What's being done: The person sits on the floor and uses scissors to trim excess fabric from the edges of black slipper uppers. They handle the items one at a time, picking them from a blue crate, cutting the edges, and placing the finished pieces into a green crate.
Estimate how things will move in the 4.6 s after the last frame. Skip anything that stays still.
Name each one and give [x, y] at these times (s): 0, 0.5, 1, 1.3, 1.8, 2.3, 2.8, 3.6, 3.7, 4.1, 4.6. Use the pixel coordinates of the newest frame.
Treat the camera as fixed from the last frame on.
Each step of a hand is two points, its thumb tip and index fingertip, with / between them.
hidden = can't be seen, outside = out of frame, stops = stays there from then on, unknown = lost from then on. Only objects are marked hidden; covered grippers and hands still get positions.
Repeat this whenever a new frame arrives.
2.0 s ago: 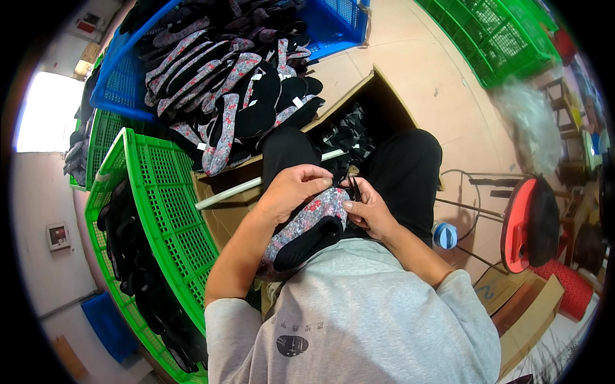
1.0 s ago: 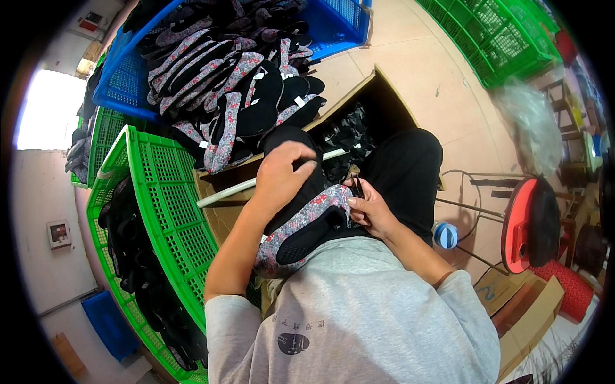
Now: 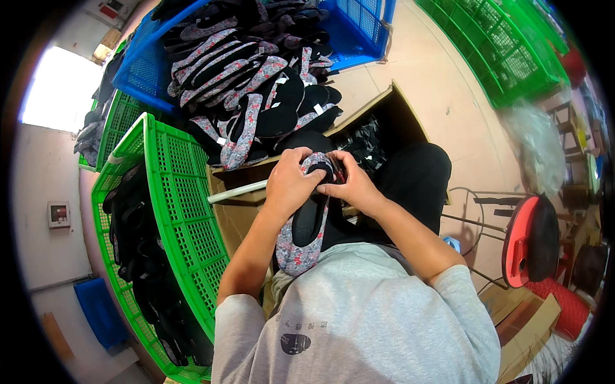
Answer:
black slipper upper with floral fabric: [307, 216] [309, 213] [315, 222] [315, 227] [321, 229] [334, 235] [315, 233] [299, 224] [297, 223] [313, 232] [311, 227]
small black scissors: [337, 167] [331, 158] [340, 173] [345, 182] [348, 185] [341, 188] [354, 185] [349, 203] [350, 204] [344, 207] [345, 207]
left hand: [318, 174]/[308, 152] [308, 170]/[313, 153] [313, 184]/[320, 169] [317, 195]/[318, 189] [325, 202]/[333, 204] [337, 226]/[356, 211] [316, 183]/[310, 200] [338, 193]/[327, 196] [337, 199]/[329, 196] [320, 179]/[312, 170] [315, 174]/[312, 171]
right hand: [321, 189]/[328, 157] [332, 175]/[332, 154] [338, 184]/[338, 174] [344, 197]/[337, 189] [341, 204]/[337, 198] [329, 202]/[328, 199] [337, 193]/[335, 187] [333, 209]/[339, 212] [333, 210]/[339, 213] [329, 214]/[341, 216] [329, 213]/[341, 215]

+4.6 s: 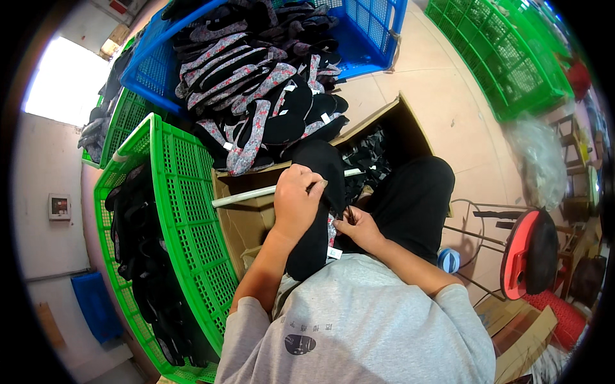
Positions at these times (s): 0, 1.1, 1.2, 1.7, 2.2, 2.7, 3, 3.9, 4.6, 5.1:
small black scissors: [349, 217] [334, 182] [333, 181] [338, 181] [341, 206] [334, 191] stops
left hand: [321, 184]/[319, 181] [323, 164]/[322, 164] [324, 164]/[323, 164] [329, 159]/[329, 161] [335, 146]/[337, 141] [313, 195]/[305, 190] [313, 190]/[309, 188] [312, 195]/[312, 194] stops
right hand: [333, 222]/[345, 224] [337, 186]/[345, 182] [336, 185]/[345, 182] [341, 185]/[346, 185] [345, 206]/[343, 210] [341, 192]/[340, 199] stops

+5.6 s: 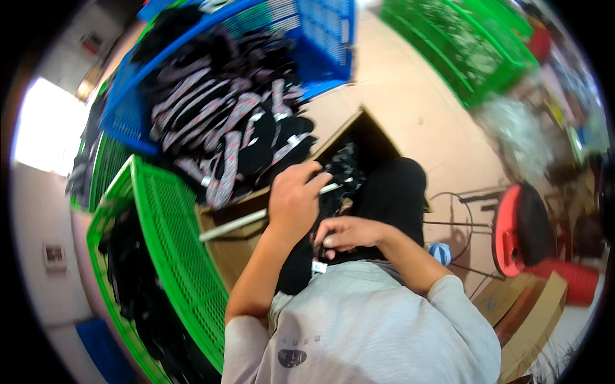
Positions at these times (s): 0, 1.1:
black slipper upper with floral fabric: [301, 257] [275, 245]
small black scissors: [320, 248] [310, 228]
left hand: [316, 185]/[321, 178] [265, 222]/[262, 214]
right hand: [326, 243]/[320, 244] [299, 246]/[301, 233]

